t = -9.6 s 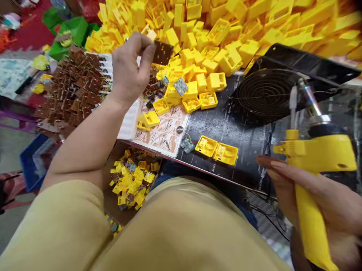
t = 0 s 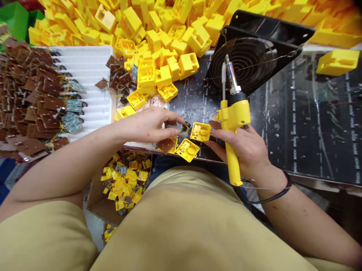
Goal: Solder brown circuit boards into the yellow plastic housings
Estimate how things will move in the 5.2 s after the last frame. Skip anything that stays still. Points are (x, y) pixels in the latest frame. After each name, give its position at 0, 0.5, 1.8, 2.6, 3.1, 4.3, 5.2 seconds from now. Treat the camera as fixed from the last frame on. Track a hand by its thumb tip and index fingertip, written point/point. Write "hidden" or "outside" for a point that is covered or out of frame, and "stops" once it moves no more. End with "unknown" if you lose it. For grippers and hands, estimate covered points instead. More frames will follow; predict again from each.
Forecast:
yellow soldering gun: (233, 119) (226, 118) (263, 162) (247, 165) (246, 165) (268, 160) (249, 161)
left hand: (179, 133)/(184, 129) (187, 128)/(181, 128) (188, 132)/(189, 133) (188, 131)/(189, 132) (190, 131)/(190, 131) (190, 130)/(189, 132) (198, 125)/(194, 127)
right hand: (207, 140)/(208, 134) (204, 141)/(205, 133) (259, 179)/(270, 154) (247, 183)/(256, 181) (249, 180)/(260, 179) (263, 179)/(280, 155) (255, 177)/(253, 175)

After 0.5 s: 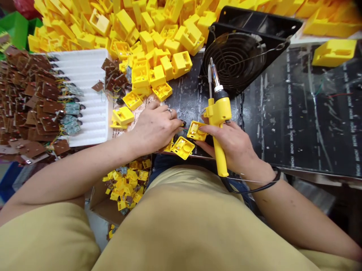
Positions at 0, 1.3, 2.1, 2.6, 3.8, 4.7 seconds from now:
yellow soldering gun: (218, 115) (253, 157) (239, 161) (238, 161) (260, 155) (243, 157)
left hand: (181, 126)/(176, 127) (183, 131)/(185, 131) (184, 130)/(184, 131) (185, 129)/(185, 129) (185, 129)/(184, 130) (192, 123)/(189, 125)
right hand: (198, 139)/(199, 131) (251, 174)/(258, 148) (240, 178)/(247, 176) (242, 176)/(252, 173) (256, 174)/(269, 149) (248, 172)/(246, 170)

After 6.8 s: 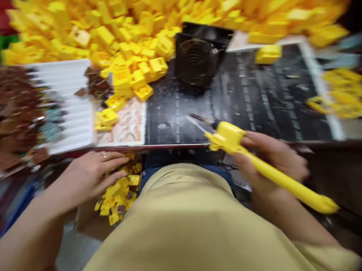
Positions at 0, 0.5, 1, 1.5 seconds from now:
yellow soldering gun: (231, 139) (237, 150) (262, 164) (287, 183)
left hand: (133, 174)/(136, 161) (248, 163)/(241, 161) (263, 178)/(256, 176) (284, 195)/(277, 195)
right hand: (227, 157)/(234, 137) (212, 167)/(239, 141) unknown

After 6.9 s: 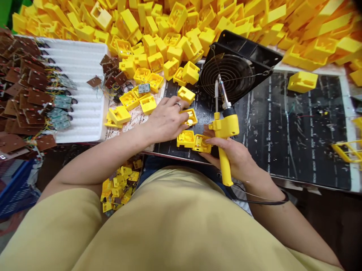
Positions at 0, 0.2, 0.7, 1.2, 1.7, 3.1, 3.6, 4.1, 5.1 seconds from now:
yellow soldering gun: (225, 129) (225, 130) (209, 129) (220, 123) (175, 120) (180, 111) (224, 110) (243, 151) hidden
yellow plastic housing: hidden hidden (172, 141) (167, 139) (166, 140) (176, 133) stops
yellow plastic housing: (191, 117) (184, 114) (171, 110) stops
left hand: (189, 124)/(185, 121) (182, 126)/(178, 122) (177, 147)/(172, 130) (142, 84)/(140, 85) (143, 85)/(140, 86) (159, 137)/(162, 139) (164, 130)/(167, 132) (166, 133)/(167, 133) (168, 128)/(167, 128)
right hand: (203, 154)/(206, 144) (195, 158)/(201, 142) (193, 152)/(192, 142) (195, 148)/(197, 137) (165, 144)/(163, 135) (164, 136)/(163, 132) (197, 139)/(197, 129) (241, 159)/(253, 135) unknown

